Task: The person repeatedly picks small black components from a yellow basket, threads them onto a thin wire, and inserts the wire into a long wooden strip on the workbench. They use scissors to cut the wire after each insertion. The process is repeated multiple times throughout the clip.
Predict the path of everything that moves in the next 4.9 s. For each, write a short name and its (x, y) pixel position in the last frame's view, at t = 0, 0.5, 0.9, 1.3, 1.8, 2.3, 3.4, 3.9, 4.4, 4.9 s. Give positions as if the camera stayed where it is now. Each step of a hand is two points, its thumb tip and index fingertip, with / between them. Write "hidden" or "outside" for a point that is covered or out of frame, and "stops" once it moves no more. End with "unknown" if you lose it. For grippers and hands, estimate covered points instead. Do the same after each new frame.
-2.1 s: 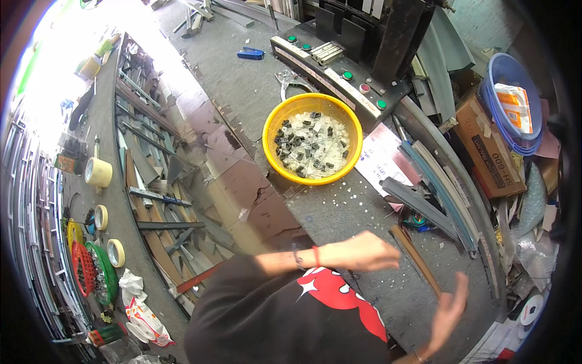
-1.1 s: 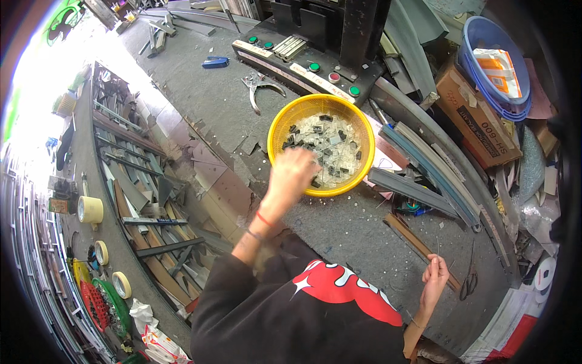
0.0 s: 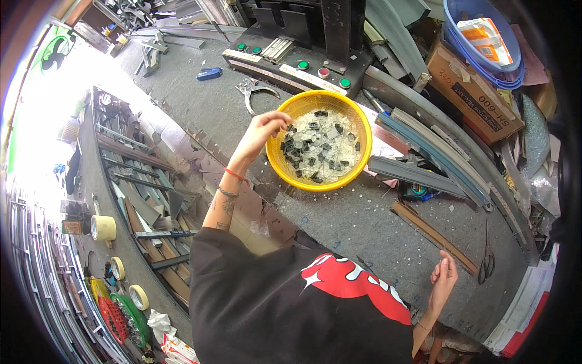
small black plastic component: (289, 126) (318, 152) (352, 184) (386, 219) (406, 246) hidden (439, 281) stops
thin wire: (445, 249) (445, 244) (425, 241) (400, 231) (412, 250) (457, 323) (436, 283) stops
left hand: (282, 127)/(290, 124) (286, 140)/(289, 132) (285, 138)/(281, 132) (383, 214)/(394, 209) (403, 247)/(409, 234) (446, 278)/(453, 269) (437, 278)/(441, 278) stops
right hand: (445, 258)/(440, 251) (447, 251)/(442, 246) (426, 247)/(425, 246) (400, 242)/(403, 242) (409, 256)/(414, 254) outside (433, 286)/(429, 283) stops

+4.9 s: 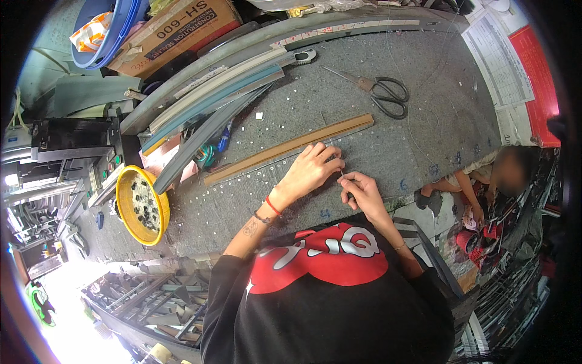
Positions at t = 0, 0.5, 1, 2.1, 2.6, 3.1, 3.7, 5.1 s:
small black plastic component: (341, 172) hidden hidden hidden hidden hidden hidden (287, 126)
thin wire: (343, 175) (345, 175) hidden hidden hidden (296, 100) (305, 87) (303, 124)
left hand: (336, 173)/(339, 166) (338, 183)/(343, 176) (319, 125)/(318, 120) (334, 114)/(329, 117) (331, 112)/(329, 112) (308, 103)/(306, 101) (285, 114)/(281, 102) (295, 138)/(276, 124)
right hand: (343, 181)/(339, 183) (343, 181)/(337, 180) (323, 113)/(329, 108) (238, 34)/(240, 39) (231, 105)/(238, 105) (294, 94)/(297, 94) (312, 68)/(311, 76) (316, 128)/(314, 121)

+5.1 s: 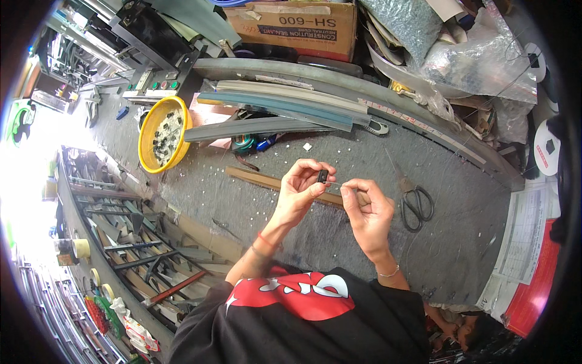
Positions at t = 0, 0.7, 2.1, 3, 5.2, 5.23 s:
small black plastic component: (323, 176) (323, 178) (327, 188) stops
left hand: (321, 189)/(316, 167) (327, 194)/(317, 174) (331, 200)/(323, 182) (331, 203)/(325, 185) (320, 194)/(321, 181) (319, 193)/(321, 182)
right hand: (343, 195)/(346, 188) (336, 197)/(343, 194) (333, 195)/(339, 191) (334, 193)/(337, 192) (331, 187)/(328, 190) (331, 187)/(328, 190)

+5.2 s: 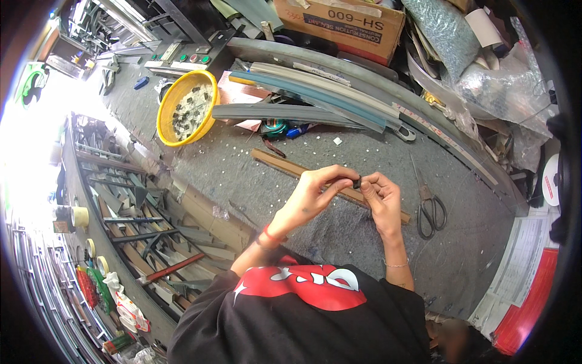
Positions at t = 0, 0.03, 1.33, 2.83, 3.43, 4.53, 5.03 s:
thin wire: (361, 183) (362, 183) (369, 169) (373, 188) (380, 178) (377, 171) (379, 172)
left hand: (351, 189)/(353, 176) (350, 188)/(352, 177) (367, 157)/(367, 156) (351, 183)/(364, 178) (375, 186)/(373, 178) (373, 180)/(372, 173) (372, 171)/(373, 171)
right hand: (362, 183)/(357, 186) (362, 183)/(357, 186) (367, 182)/(363, 179) (372, 171)/(360, 170) (380, 179)/(378, 177) (378, 174)/(383, 168) (379, 178)/(379, 168)

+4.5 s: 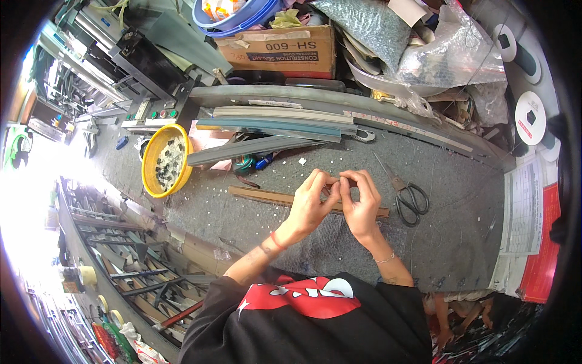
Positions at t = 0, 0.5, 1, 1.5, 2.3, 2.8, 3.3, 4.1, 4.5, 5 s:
thin wire: (338, 177) (341, 177) hidden hidden hidden hidden hidden (345, 268) (340, 224) (333, 226)
left hand: (338, 187)/(334, 181) (334, 179)/(335, 179) (367, 182)/(363, 189) (368, 219)/(372, 216) (369, 215)/(362, 214) (373, 217)/(369, 222) (365, 220)/(365, 223) (333, 256)/(335, 251) (328, 265)/(343, 260) (319, 227)/(334, 216)
right hand: (341, 180)/(343, 174) (340, 183)/(339, 174) (361, 198)/(365, 188) (368, 222)/(374, 223) (366, 236)/(371, 233) (380, 221)/(380, 214) (403, 206)/(394, 203) (379, 267)/(372, 270) (340, 223)/(333, 228) (340, 223)/(334, 229)

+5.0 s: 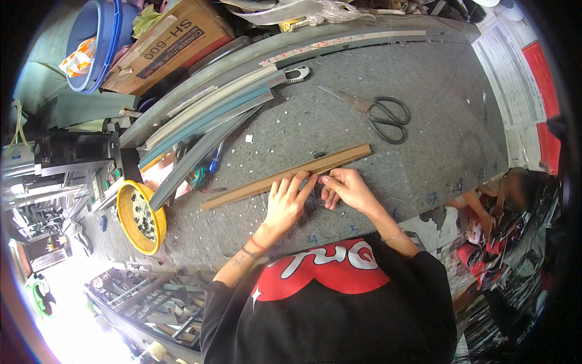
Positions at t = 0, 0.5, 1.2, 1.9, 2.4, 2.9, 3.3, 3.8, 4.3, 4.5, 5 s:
long brown wooden strip: (287, 177) (291, 174) (292, 181) (296, 187) (304, 187) (304, 191) (300, 191) (299, 187) (301, 186) (302, 187) (302, 190)
left hand: (305, 192)/(313, 174) (311, 175)/(311, 168) (332, 169)/(321, 166) (316, 172)/(312, 167) (319, 177)/(317, 175) (321, 177)/(318, 171) (317, 171)/(323, 162) (325, 172)/(315, 149) (324, 176)/(314, 158) (324, 176)/(320, 162) (329, 184)/(322, 181)
right hand: (324, 177)/(321, 185) (322, 173)/(317, 182) (326, 175)/(326, 183) (378, 183)/(375, 171) (342, 170)/(328, 173) (343, 163)/(328, 173) (338, 162)/(326, 171) (340, 170)/(342, 166) (364, 161)/(369, 158) (341, 172)/(337, 173) (331, 187)/(327, 182)

